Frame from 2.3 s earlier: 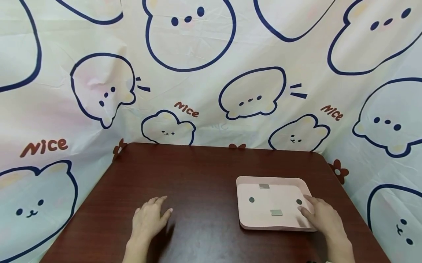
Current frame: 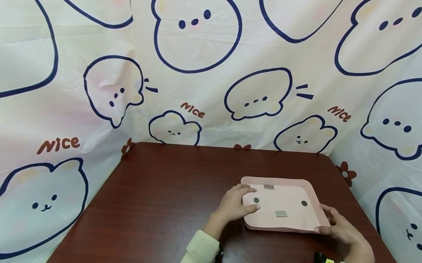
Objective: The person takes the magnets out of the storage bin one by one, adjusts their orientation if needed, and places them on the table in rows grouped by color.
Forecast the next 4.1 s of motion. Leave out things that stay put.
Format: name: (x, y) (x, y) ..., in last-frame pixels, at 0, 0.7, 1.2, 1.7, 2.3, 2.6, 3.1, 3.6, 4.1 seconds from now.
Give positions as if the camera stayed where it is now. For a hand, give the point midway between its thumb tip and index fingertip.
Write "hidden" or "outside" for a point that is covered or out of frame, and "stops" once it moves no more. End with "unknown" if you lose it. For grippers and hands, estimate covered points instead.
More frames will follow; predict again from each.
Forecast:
rectangular silver magnet: (281, 213) (281, 213) (281, 213) (281, 213) (281, 213) (282, 217) (283, 217) (286, 214) (292, 211)
left hand: (254, 198) (274, 201) (278, 204) (279, 207) (276, 219) (274, 219) (273, 217) (277, 214) (284, 212)

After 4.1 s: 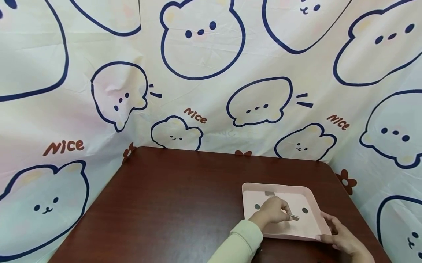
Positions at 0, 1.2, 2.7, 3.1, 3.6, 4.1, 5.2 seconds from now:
rectangular silver magnet: (293, 216) (286, 208) (250, 192) (240, 189) (235, 187) (232, 189) (230, 188)
left hand: (286, 218) (280, 210) (244, 193) (235, 190) (229, 188) (227, 191) (225, 187)

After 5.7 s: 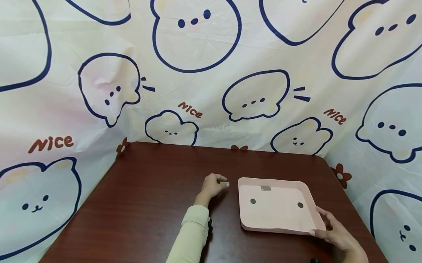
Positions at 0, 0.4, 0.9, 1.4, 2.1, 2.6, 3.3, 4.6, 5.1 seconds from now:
left hand: (224, 182) (232, 183) (242, 183) (252, 184) (259, 187) (260, 190) stops

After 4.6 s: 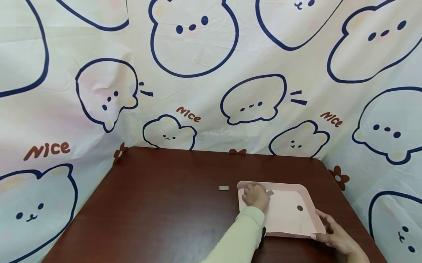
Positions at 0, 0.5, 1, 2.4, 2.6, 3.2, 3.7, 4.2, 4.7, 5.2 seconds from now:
rectangular silver magnet: (270, 193) (270, 194) (269, 194) (279, 200) (276, 196) (262, 190) (241, 187) (225, 184) (214, 185) (201, 187)
left hand: (262, 194) (260, 195) (260, 197) (271, 200) (269, 196) (255, 189) (234, 187) (218, 184) (206, 185) (195, 187)

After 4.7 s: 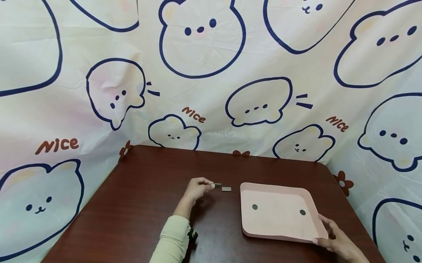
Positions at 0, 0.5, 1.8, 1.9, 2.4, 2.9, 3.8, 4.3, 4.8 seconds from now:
rectangular silver magnet: (217, 186) (204, 187) (197, 185) stops
left hand: (210, 185) (198, 186) (190, 185) (190, 185) (192, 182) (198, 179) (213, 183) (227, 187) (240, 192)

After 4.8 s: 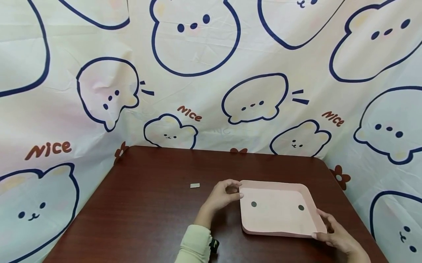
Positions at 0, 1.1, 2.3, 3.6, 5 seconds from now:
round dark gray magnet: (254, 204) hidden hidden (271, 200) (250, 205)
left hand: (238, 190) (260, 200) (264, 198) (267, 202) (246, 206)

